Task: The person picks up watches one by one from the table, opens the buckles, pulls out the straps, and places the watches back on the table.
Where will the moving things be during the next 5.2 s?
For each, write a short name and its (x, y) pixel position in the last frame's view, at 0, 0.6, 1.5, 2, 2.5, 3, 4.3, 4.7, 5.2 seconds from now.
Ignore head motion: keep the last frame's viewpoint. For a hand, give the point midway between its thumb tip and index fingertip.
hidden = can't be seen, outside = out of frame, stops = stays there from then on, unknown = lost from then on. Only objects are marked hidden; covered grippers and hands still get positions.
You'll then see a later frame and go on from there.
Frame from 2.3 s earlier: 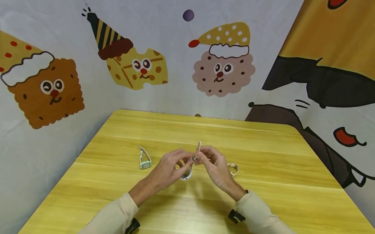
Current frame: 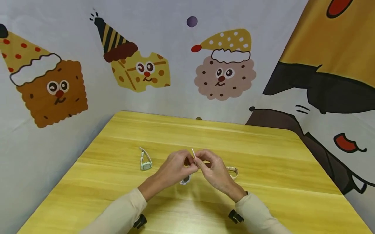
white watch: (186, 178) (186, 176) (188, 172) (187, 172) (184, 170) (183, 171) (176, 166) (177, 166) (175, 159)
left hand: (195, 166) (193, 166) (191, 161) (184, 155) (183, 153) (182, 152) (174, 151) (174, 151) (165, 142)
right hand: (194, 159) (194, 157) (192, 160) (191, 167) (187, 164) (183, 167) (174, 158) (172, 158) (173, 153)

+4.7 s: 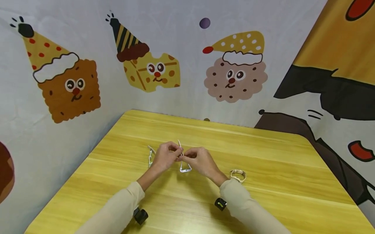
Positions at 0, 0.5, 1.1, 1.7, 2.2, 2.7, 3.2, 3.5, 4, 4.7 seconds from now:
white watch: (185, 166) (181, 157) (180, 154) (180, 153) (195, 152) stops
cream watch: (237, 176) (237, 176) (237, 176) (237, 176) (237, 176) (237, 176) (239, 175) (238, 176) (235, 172) (223, 168)
left hand: (182, 151) (174, 141) (161, 142) (158, 143) (162, 144) (175, 145) (179, 148) (181, 148) (184, 153) (192, 155)
right hand: (181, 158) (181, 153) (180, 153) (180, 153) (192, 141) (238, 160) (240, 170) (240, 172) (237, 169) (227, 165)

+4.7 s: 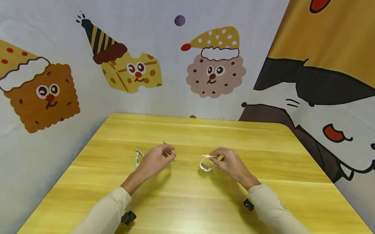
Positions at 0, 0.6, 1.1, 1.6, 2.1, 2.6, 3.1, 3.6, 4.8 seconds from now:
cream watch: (207, 163) (192, 163) (191, 162) (192, 164) (193, 165) (192, 164) (191, 162) stops
left hand: (176, 153) (195, 162) (193, 165) (193, 168) (192, 167) (191, 166) (190, 164) (190, 162) (192, 158)
right hand: (210, 160) (195, 163) (192, 165) (194, 168) (196, 167) (196, 164) (195, 164) (196, 161) (193, 160)

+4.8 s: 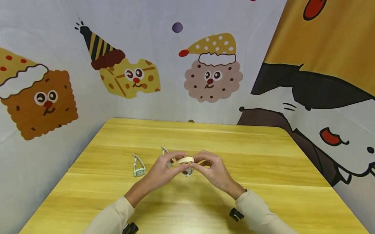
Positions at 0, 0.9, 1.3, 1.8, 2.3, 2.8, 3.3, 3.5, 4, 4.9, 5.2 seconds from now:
left hand: (190, 163) (193, 166) (194, 167) (194, 168) (196, 167) (193, 168) (192, 168) (192, 167) (188, 166) (194, 163) (192, 164)
right hand: (191, 164) (193, 167) (194, 167) (194, 168) (197, 167) (192, 168) (194, 166) (191, 164) (192, 161) (198, 158) (197, 159)

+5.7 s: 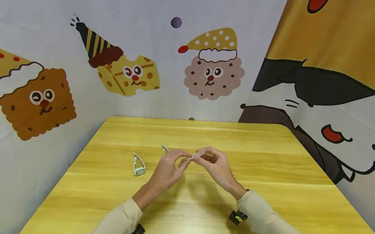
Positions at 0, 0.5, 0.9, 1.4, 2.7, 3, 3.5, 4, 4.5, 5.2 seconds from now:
cream watch: (192, 159) (194, 160) (194, 162) (192, 167) (192, 167) (190, 167) (194, 172) (193, 174) (194, 173) (196, 174)
left hand: (192, 161) (196, 162) (196, 161) (195, 162) (192, 163) (189, 159) (182, 154) (194, 157) (193, 154) (196, 157)
right hand: (197, 158) (198, 157) (199, 157) (197, 157) (193, 166) (193, 167) (198, 170) (194, 170) (192, 167) (194, 163)

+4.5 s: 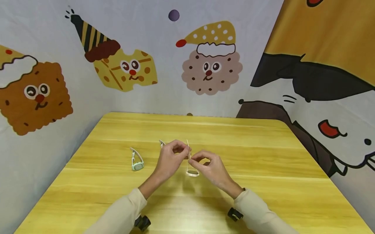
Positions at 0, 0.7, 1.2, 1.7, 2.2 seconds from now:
cream watch: (192, 168) (194, 168) (206, 155) (213, 158) (213, 159)
left hand: (191, 149) (194, 152) (190, 160) (149, 160) (142, 164)
right hand: (190, 162) (192, 159) (205, 148) (212, 153) (212, 151)

